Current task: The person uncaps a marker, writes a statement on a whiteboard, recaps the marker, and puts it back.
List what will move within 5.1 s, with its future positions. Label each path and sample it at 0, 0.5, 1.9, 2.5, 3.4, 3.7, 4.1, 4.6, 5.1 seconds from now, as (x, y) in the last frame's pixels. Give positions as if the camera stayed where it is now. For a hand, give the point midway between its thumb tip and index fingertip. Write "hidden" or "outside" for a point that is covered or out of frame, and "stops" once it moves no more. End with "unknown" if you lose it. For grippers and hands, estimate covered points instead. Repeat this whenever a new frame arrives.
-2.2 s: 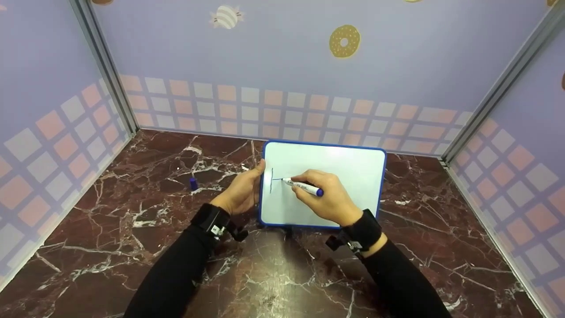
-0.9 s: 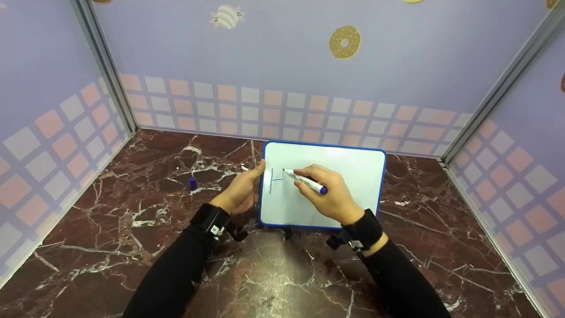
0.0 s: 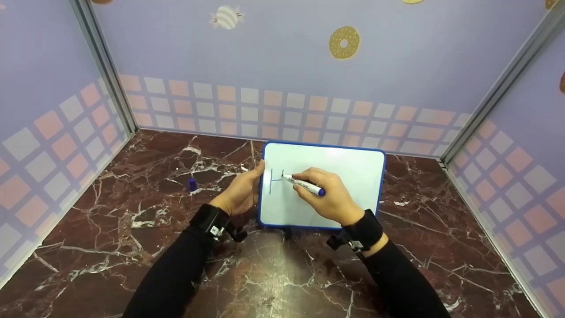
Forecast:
white marker with blue end: (304, 184) (303, 188) (302, 195) (304, 191) (307, 189) (307, 188) (308, 188) (309, 187) (312, 185)
right hand: (290, 179) (289, 183) (287, 193) (289, 189) (292, 186) (294, 184) (294, 184) (297, 184) (300, 183)

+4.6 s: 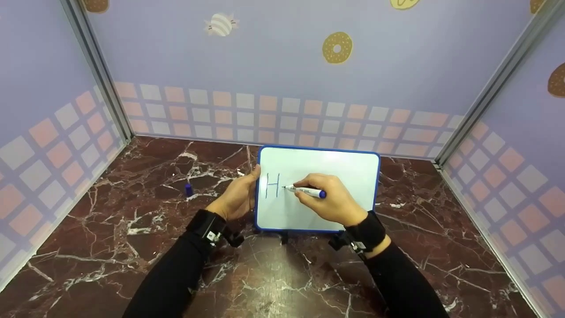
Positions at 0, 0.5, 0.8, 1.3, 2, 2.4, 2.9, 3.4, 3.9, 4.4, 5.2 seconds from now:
white marker with blue end: (305, 191) (308, 189) (309, 189) (307, 187) (303, 191) (303, 194) (305, 193) (307, 193) (312, 191) (318, 186) (315, 186)

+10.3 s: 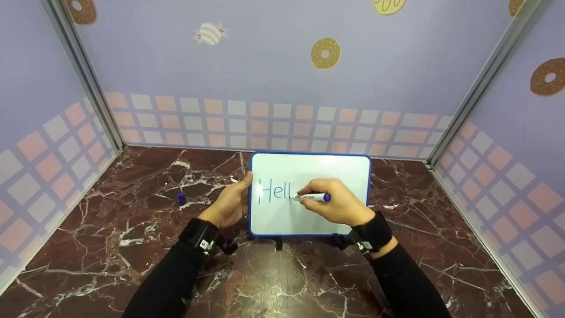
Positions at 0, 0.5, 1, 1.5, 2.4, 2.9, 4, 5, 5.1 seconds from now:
right hand: (296, 196) (298, 196) (302, 194) (304, 192) (303, 188) (306, 187) (302, 193) (305, 188) (305, 188)

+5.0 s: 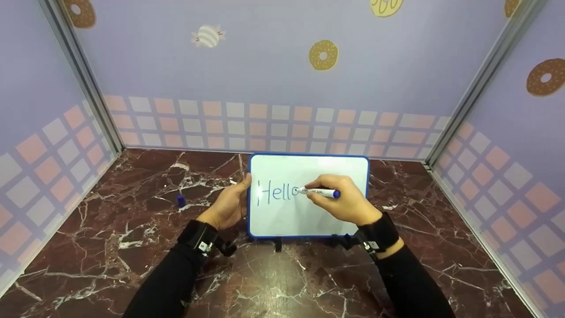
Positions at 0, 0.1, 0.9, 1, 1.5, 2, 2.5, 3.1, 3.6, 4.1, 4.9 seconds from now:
white marker with blue end: (318, 192) (318, 191) (328, 190) (327, 190) (326, 190) (326, 190) (326, 193) (326, 196) (327, 195) (329, 191) (330, 189)
right hand: (303, 190) (304, 189) (313, 188) (313, 188) (312, 188) (311, 188) (312, 190) (312, 196) (313, 194) (315, 189) (316, 187)

